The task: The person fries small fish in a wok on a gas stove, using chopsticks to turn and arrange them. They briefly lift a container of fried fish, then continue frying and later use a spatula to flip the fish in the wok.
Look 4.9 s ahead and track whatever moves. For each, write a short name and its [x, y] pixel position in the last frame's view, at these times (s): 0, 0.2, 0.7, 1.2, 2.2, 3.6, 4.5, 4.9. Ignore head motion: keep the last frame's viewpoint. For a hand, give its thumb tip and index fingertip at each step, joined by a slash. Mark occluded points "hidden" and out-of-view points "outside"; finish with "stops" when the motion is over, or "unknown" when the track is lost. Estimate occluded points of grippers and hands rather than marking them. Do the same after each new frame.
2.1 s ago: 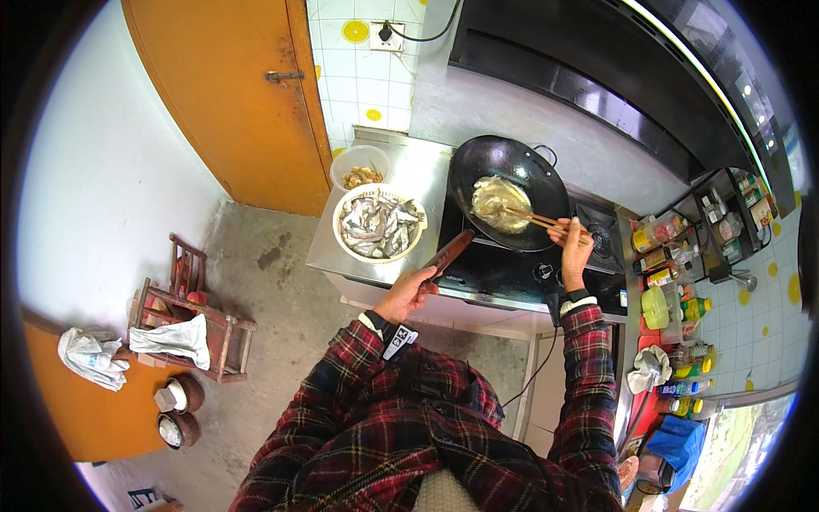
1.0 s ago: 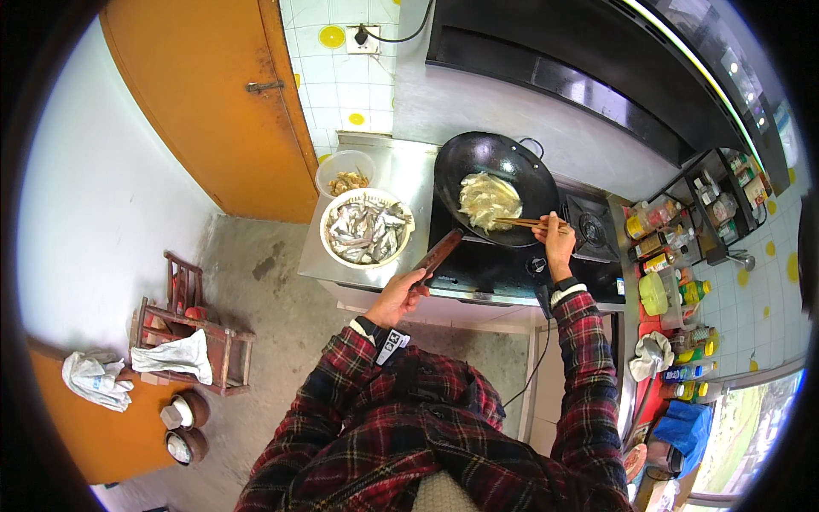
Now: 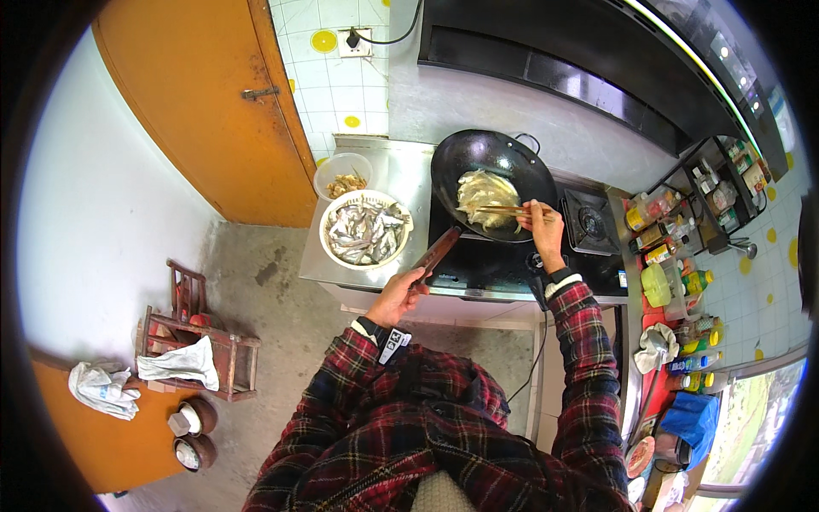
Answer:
pair of wooden chopsticks: [514, 211] [504, 214] [525, 210] [524, 214] [512, 208] [509, 200] [519, 210] [551, 217]
left hand: [420, 269]/[431, 275] [421, 269]/[430, 275] [422, 268]/[432, 275] [423, 269]/[432, 276] [422, 269]/[431, 276] [425, 271]/[435, 277] [430, 265]/[430, 272] [439, 276]/[435, 273]
right hand: [534, 201]/[525, 206] [523, 202]/[515, 208] [543, 200]/[534, 207] [546, 201]/[534, 208] [535, 196]/[524, 202] [516, 181]/[516, 193] [533, 195]/[526, 204] [573, 211]/[560, 213]

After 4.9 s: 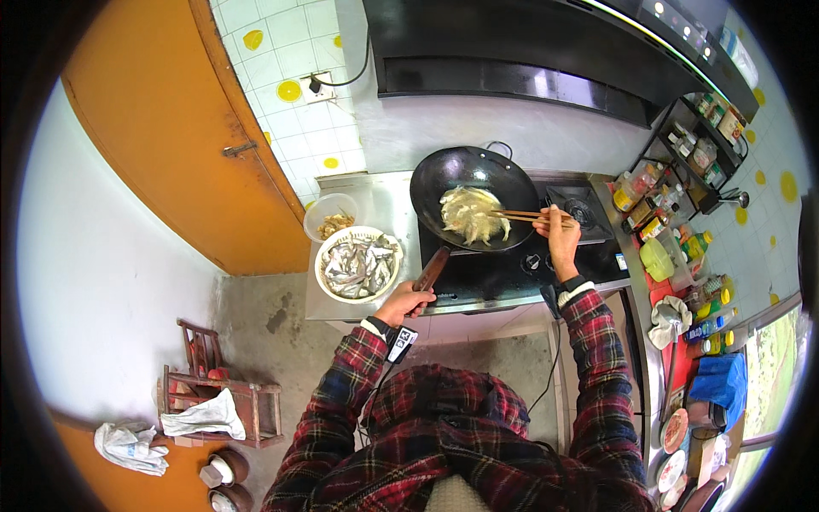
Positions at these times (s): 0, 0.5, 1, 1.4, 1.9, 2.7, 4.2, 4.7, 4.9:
pair of wooden chopsticks: [534, 218] [553, 234] [529, 231] [531, 232] [543, 223] [534, 230] [535, 245] [517, 280] [532, 292]
left hand: [436, 296]/[432, 294] [448, 308]/[444, 302] [449, 310]/[445, 303] [441, 305]/[438, 300] [426, 295]/[425, 293] [415, 299]/[406, 291] [374, 300]/[380, 300] [478, 303]/[498, 315] [529, 298]/[546, 309]
right hand: [554, 207]/[542, 212] [577, 230]/[564, 231] [541, 219]/[533, 225] [542, 222]/[534, 226] [567, 220]/[556, 220] [562, 225]/[549, 227] [557, 240]/[546, 243] [527, 308]/[527, 298] [537, 335]/[543, 320]

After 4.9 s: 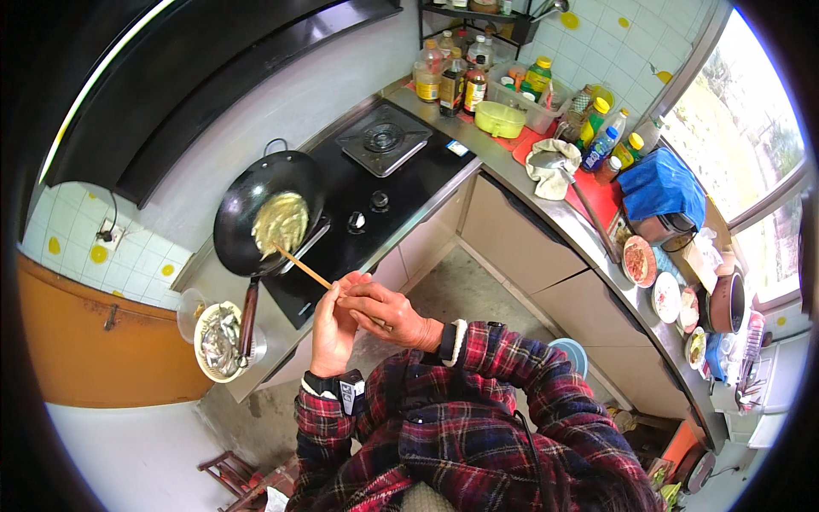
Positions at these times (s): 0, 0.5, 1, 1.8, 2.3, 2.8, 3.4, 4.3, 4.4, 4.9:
pair of wooden chopsticks: [320, 279] [317, 286] [314, 293] [291, 289] [277, 325] [281, 338] [284, 339] [284, 343] stops
metal spatula with wooden handle: [584, 201] [579, 194] [580, 194] [562, 162] [335, 113] [303, 164] [306, 159] [310, 170] [309, 169] [327, 151]
left hand: [327, 284]/[356, 277] [327, 289]/[338, 293] [330, 292]/[335, 286] [311, 292]/[321, 283] [297, 332]/[306, 324] [303, 348]/[309, 339] [310, 347]/[314, 336] [306, 349]/[311, 340] stops
right hand: [353, 314]/[342, 300] [587, 227]/[592, 213] [596, 232]/[600, 223] [577, 154]/[560, 157] [395, 108]/[390, 102] [311, 157]/[315, 154] [309, 152]/[310, 150] [315, 153]/[318, 156] [313, 144]/[317, 151] [350, 107]/[346, 127]

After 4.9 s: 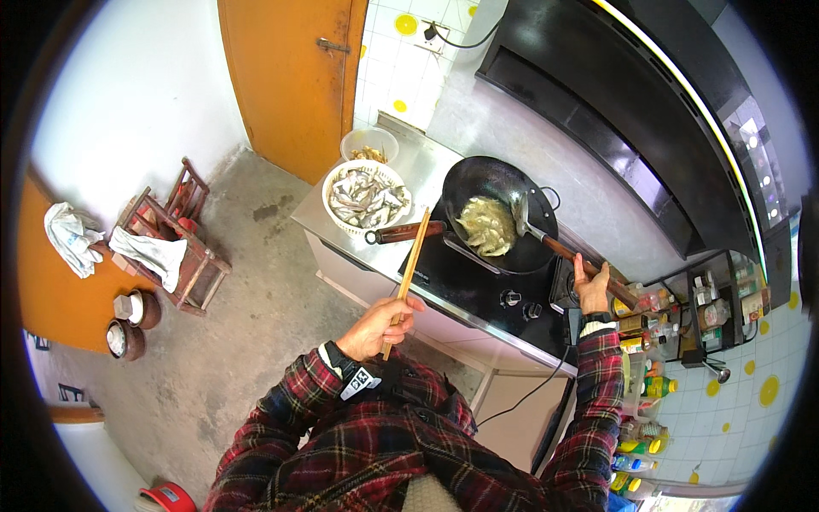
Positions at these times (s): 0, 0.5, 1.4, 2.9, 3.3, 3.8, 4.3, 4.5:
metal spatula with wooden handle: [566, 252] [581, 253] [579, 246] [562, 244] [559, 243] [554, 246] [549, 242] [547, 242]
right hand: [606, 259]/[587, 259] [619, 262]/[601, 261] [613, 251]/[598, 252] [590, 244]/[582, 243] [565, 254]/[565, 248] [569, 248]/[565, 245] [558, 238]/[556, 237] [557, 235]/[554, 236]

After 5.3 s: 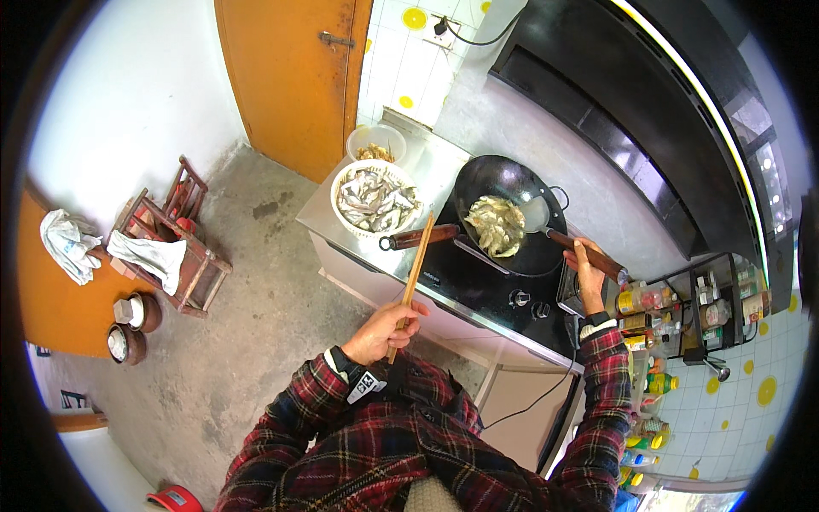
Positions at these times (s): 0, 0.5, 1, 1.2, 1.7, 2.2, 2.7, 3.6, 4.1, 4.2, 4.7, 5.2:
pair of wooden chopsticks: [411, 287] [420, 289] [416, 288] [417, 288] [421, 288] [420, 288] [419, 287] [427, 291] [486, 285] [490, 287] [495, 281] [453, 271]
metal spatula with wooden handle: [567, 242] [553, 249] [557, 252] [569, 254] [572, 249] [568, 246] [572, 248] [578, 256] [552, 248] [547, 248] [539, 240] [569, 255]
right hand: [576, 243]/[575, 241] [551, 270]/[554, 260] [553, 271]/[557, 260] [568, 272]/[571, 264] [574, 246]/[575, 249] [576, 244]/[575, 245] [572, 251]/[573, 250] [573, 274]/[576, 267] [539, 279]/[537, 265] [530, 274]/[529, 262] [519, 276]/[524, 258] [540, 305]/[538, 292]

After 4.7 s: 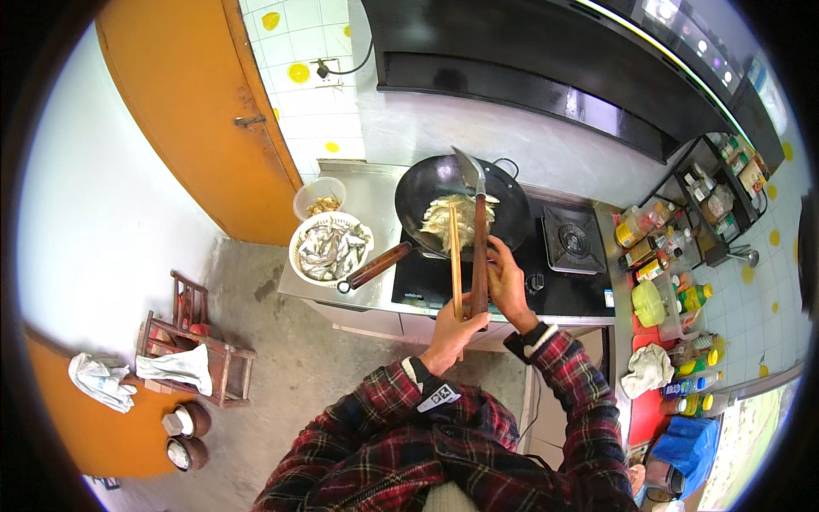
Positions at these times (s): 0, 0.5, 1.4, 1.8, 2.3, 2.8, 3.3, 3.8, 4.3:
pair of wooden chopsticks: [457, 280] [416, 287] [432, 291] [499, 315] [527, 321] [553, 325] [548, 325] [511, 312] [502, 236]
metal spatula with wooden handle: [481, 224] [516, 225] [525, 265] [645, 396] [646, 393] [646, 396] [654, 400] stops
left hand: [490, 312]/[482, 298] [426, 303]/[439, 305] [433, 306]/[439, 307] [496, 332]/[502, 335] [528, 344]/[533, 347] [550, 348]/[555, 353] [552, 332]/[557, 349] [523, 318]/[534, 324] [360, 303]/[382, 305]
right hand: [485, 264]/[483, 245] [515, 284]/[510, 271] [514, 328]/[523, 319] [617, 431]/[625, 429] [630, 434]/[638, 430] [635, 438]/[641, 435] [630, 393]/[636, 376] [525, 350]/[521, 340] [521, 221]/[512, 231]

